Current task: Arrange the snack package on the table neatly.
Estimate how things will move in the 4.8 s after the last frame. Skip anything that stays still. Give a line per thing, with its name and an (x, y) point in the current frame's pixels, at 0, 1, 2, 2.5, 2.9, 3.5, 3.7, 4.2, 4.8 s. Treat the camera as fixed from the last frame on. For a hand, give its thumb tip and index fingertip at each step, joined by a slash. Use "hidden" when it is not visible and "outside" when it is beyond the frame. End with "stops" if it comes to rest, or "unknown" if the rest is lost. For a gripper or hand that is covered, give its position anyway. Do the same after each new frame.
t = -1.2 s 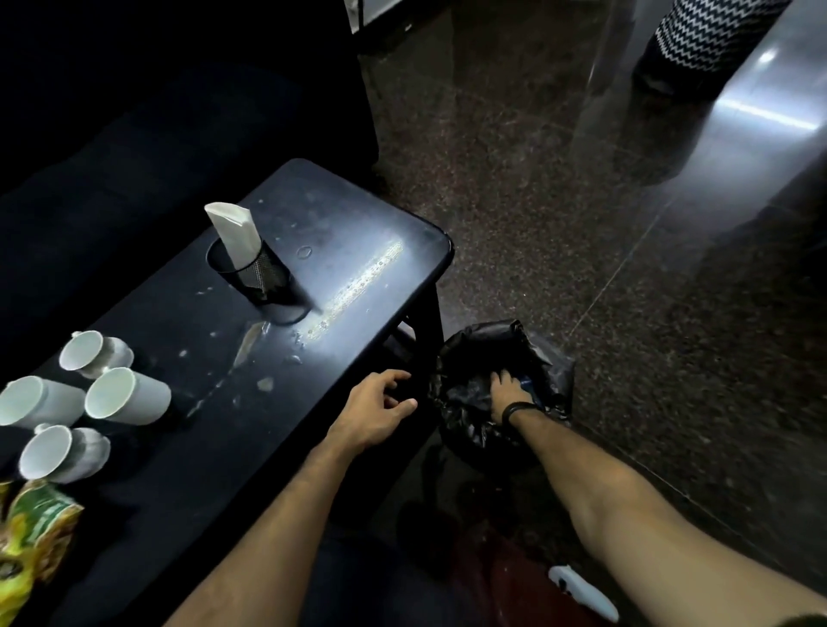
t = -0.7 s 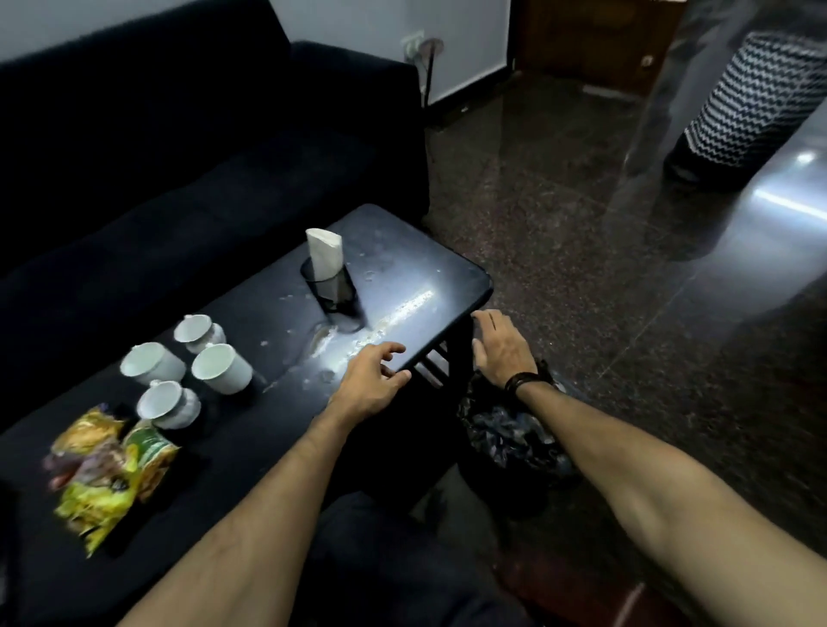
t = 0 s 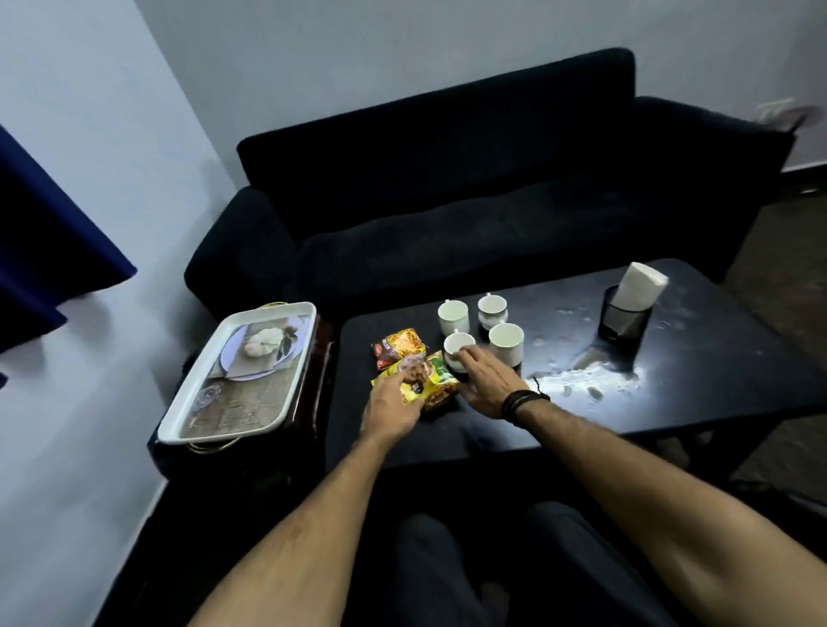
yellow snack packet: (406, 378) (374, 388) (371, 384) stops
green snack packet: (441, 381) (422, 374) (417, 379) (417, 379) (417, 379) (417, 379) (407, 364) (408, 365) (415, 364)
red and orange snack packet: (398, 346) (398, 346) (381, 341) (405, 327) stops
left hand: (424, 400)/(413, 381) (394, 405)/(386, 383) (384, 399)/(361, 384) (387, 392)/(362, 379) (388, 392)/(362, 379) (388, 391)/(360, 379) (388, 392)/(359, 380) (391, 392)/(360, 377) (393, 391)/(371, 372)
right hand: (458, 387)/(457, 360) (435, 408)/(416, 381) (384, 345)/(405, 342) (387, 351)/(390, 327) (409, 345)/(398, 320) (399, 343)/(396, 321) (404, 373)/(413, 360) (399, 379)/(413, 351) (399, 382)/(407, 362)

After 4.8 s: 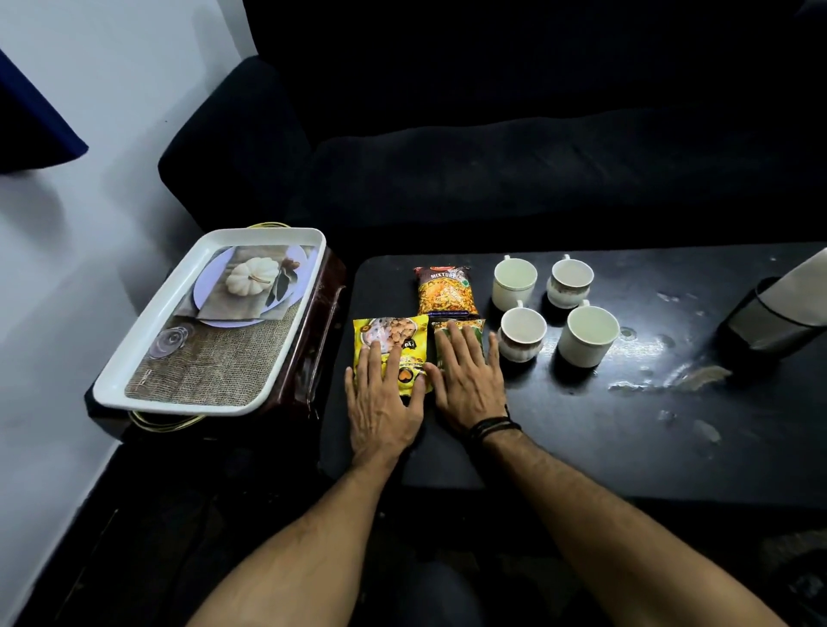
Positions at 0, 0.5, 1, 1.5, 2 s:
green snack packet: (459, 346) (456, 365) (456, 365) (460, 343) (463, 337)
red and orange snack packet: (446, 291) (441, 289) (414, 282) stops
right hand: (431, 365)/(444, 336) (443, 313)/(437, 277) (419, 307)/(416, 265) (438, 350)/(447, 323) (441, 345)/(450, 311)

